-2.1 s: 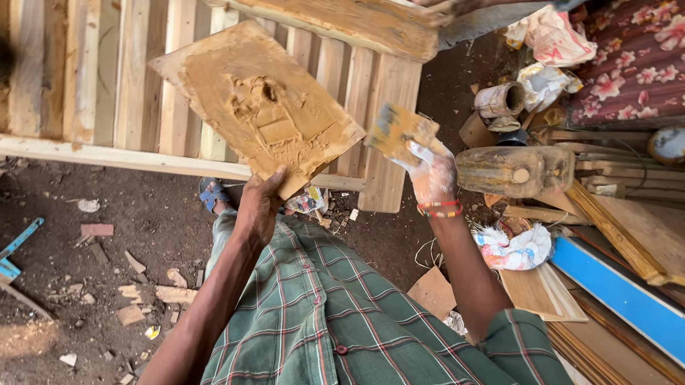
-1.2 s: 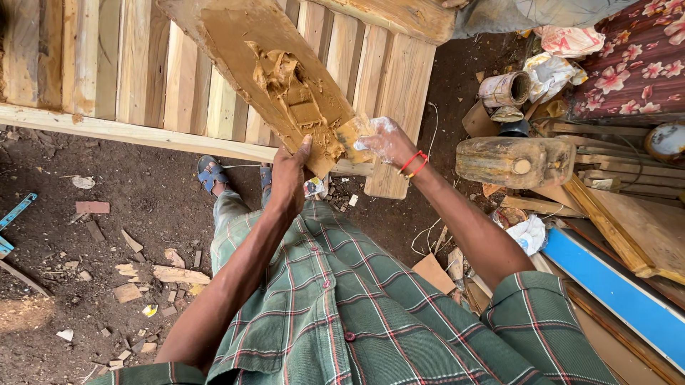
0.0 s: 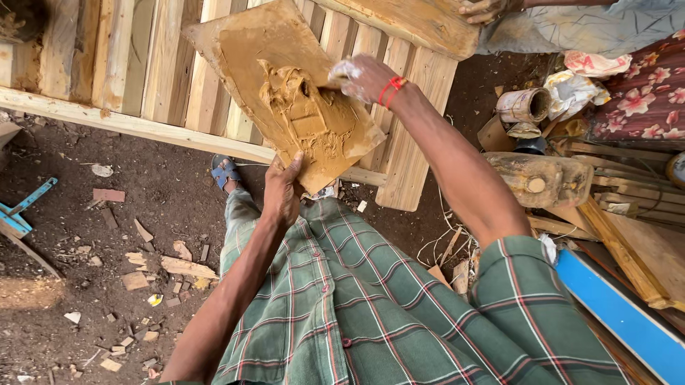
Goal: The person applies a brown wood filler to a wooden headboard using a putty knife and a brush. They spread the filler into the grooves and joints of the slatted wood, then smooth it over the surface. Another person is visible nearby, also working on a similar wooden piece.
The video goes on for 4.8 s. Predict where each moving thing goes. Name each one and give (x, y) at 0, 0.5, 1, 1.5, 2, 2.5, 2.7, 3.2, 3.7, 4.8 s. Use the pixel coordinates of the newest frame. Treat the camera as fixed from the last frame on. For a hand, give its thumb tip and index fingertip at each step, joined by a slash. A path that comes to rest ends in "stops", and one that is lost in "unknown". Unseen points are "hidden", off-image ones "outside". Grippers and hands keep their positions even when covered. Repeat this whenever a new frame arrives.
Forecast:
rectangular board with wood filler: (285, 92) (286, 86) (274, 92) (278, 97) (269, 114) (260, 103) stops
flat putty knife: (330, 86) (361, 130) (318, 116) (321, 159) (374, 108) (346, 101) (299, 114) (259, 133) (259, 87) (246, 139)
black filler-stained bucket: (15, 17) (15, 17) (15, 17) (15, 17) (15, 17) (15, 17) (15, 17) (15, 17) outside hidden
left hand: (298, 157)/(300, 144) (316, 161)/(318, 147) (311, 173)/(308, 156) (293, 175)/(293, 154) (317, 176)/(320, 170) (245, 174)/(255, 172) (179, 166)/(186, 154) outside outside unknown
right hand: (347, 82)/(330, 78) (366, 133)/(369, 131) (320, 115)/(327, 116) (355, 175)/(335, 164) (389, 126)/(392, 113) (368, 117)/(371, 104) (299, 128)/(297, 113) (262, 146)/(267, 130) (257, 103)/(259, 91) (244, 146)/(246, 139)

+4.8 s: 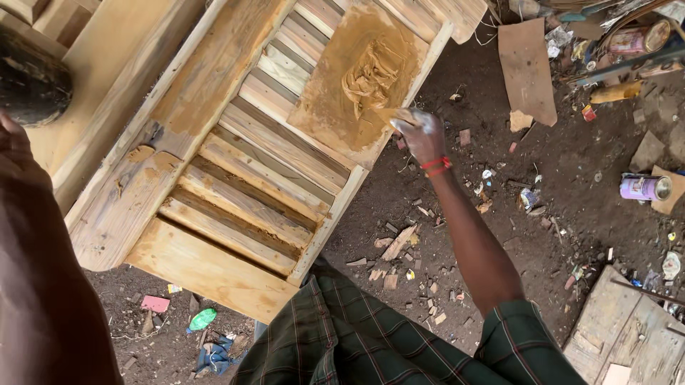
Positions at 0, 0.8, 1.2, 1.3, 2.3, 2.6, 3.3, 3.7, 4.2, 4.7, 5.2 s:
flat putty knife: (393, 115) (361, 121) (291, 149) (241, 133) (177, 144) (197, 102) (222, 99) (149, 210) (120, 219) (219, 92) (151, 190)
right hand: (398, 119)/(393, 116) (370, 126)/(369, 114) (303, 148)/(305, 137) (257, 149)/(250, 132) (196, 144)/(184, 126) (207, 121)/(197, 97) (226, 113)/(229, 104) (160, 213)/(162, 208) (144, 222)/(129, 195) (222, 109)/(227, 105) (161, 194)/(164, 188)

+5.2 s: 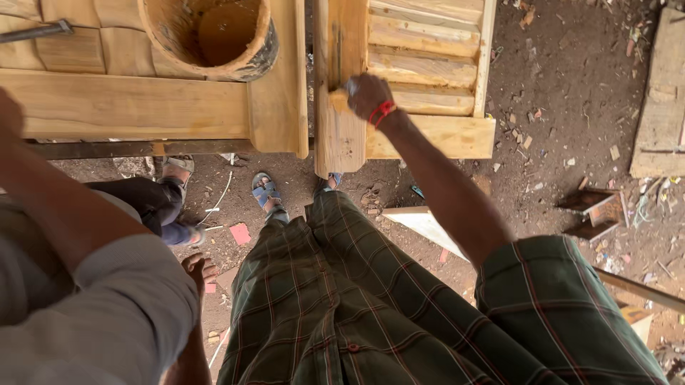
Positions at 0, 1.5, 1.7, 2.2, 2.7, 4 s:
flat putty knife: (341, 97) (353, 132) (342, 176) (354, 152) (364, 98) (340, 78)
left hand: (106, 157)/(100, 149) (71, 185)/(59, 185) (78, 197)/(66, 197) (97, 197)/(80, 197) (171, 236)/(181, 235) (246, 277)/(244, 272)
right hand: (353, 95)/(350, 91) (367, 143)/(352, 133) (357, 175)/(340, 155) (368, 153)/(350, 142) (370, 105)/(359, 92) (353, 73)/(346, 71)

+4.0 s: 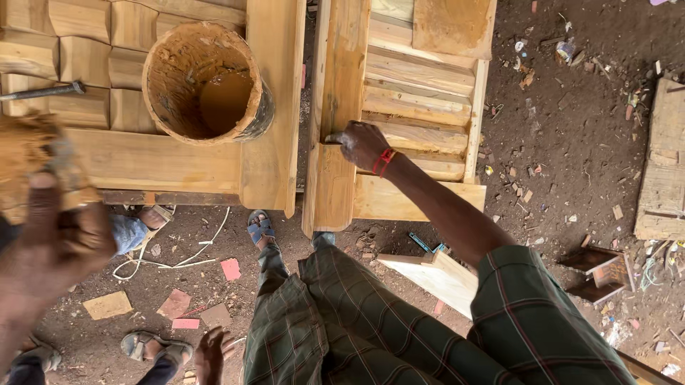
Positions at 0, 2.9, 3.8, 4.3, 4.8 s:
flat putty knife: (332, 140) (327, 121) (368, 182) (350, 198) (344, 197)
left hand: (221, 330)/(221, 322) (177, 334)/(178, 326) (182, 348)/(183, 338) (180, 335)/(180, 325) (180, 329)/(181, 319)
right hand: (344, 137)/(338, 134) (342, 141)/(345, 135) (373, 195)/(375, 190) (366, 196)/(362, 195) (352, 212)/(343, 199)

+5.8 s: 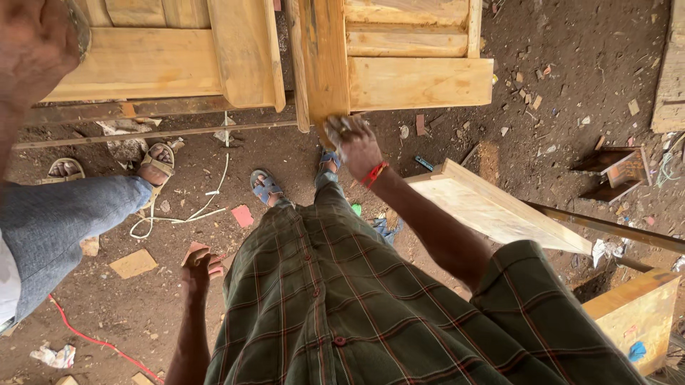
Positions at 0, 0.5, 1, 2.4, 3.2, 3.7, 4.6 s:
flat putty knife: (327, 130) (326, 101) (322, 74) outside (353, 5) outside outside
left hand: (207, 254)/(207, 247) (203, 255)/(202, 247) (206, 255)/(206, 250) (239, 237)/(236, 234) (237, 236)/(235, 232) (239, 231)/(235, 227) (239, 254)/(237, 249)
right hand: (341, 128)/(328, 113) (339, 113)/(324, 100) (339, 85)/(322, 74) outside (356, 9)/(354, 12) outside (322, 1)/outside

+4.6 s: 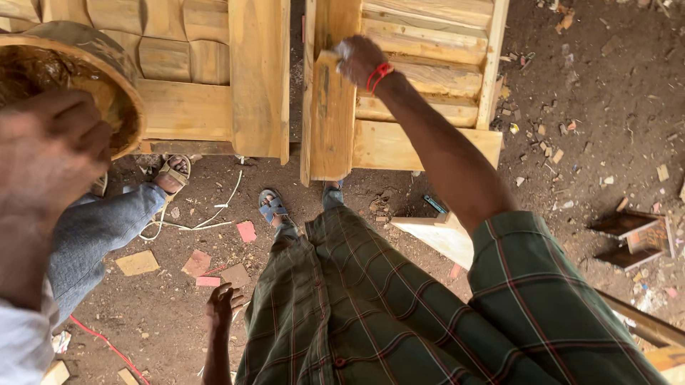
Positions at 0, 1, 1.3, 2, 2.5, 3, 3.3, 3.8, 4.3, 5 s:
flat putty knife: (331, 58) (331, 147) (333, 158) (374, 7) (337, 15) outside outside (332, 41) outside (332, 83)
left hand: (230, 286)/(229, 279) (209, 274)/(210, 267) (207, 267)/(209, 258) (227, 246)/(228, 235) (256, 72)/(253, 63) (257, 23)/(245, 9) (255, 23)/(243, 10) (252, 25)/(241, 13) (253, 27)/(241, 17) (252, 30)/(239, 20)
right hand: (338, 64)/(340, 55) (346, 164)/(329, 148) (343, 177)/(332, 154) (379, 17)/(376, 14) (339, 20)/(337, 10) outside outside (344, 29)/(333, 19) outside (341, 90)/(330, 77)

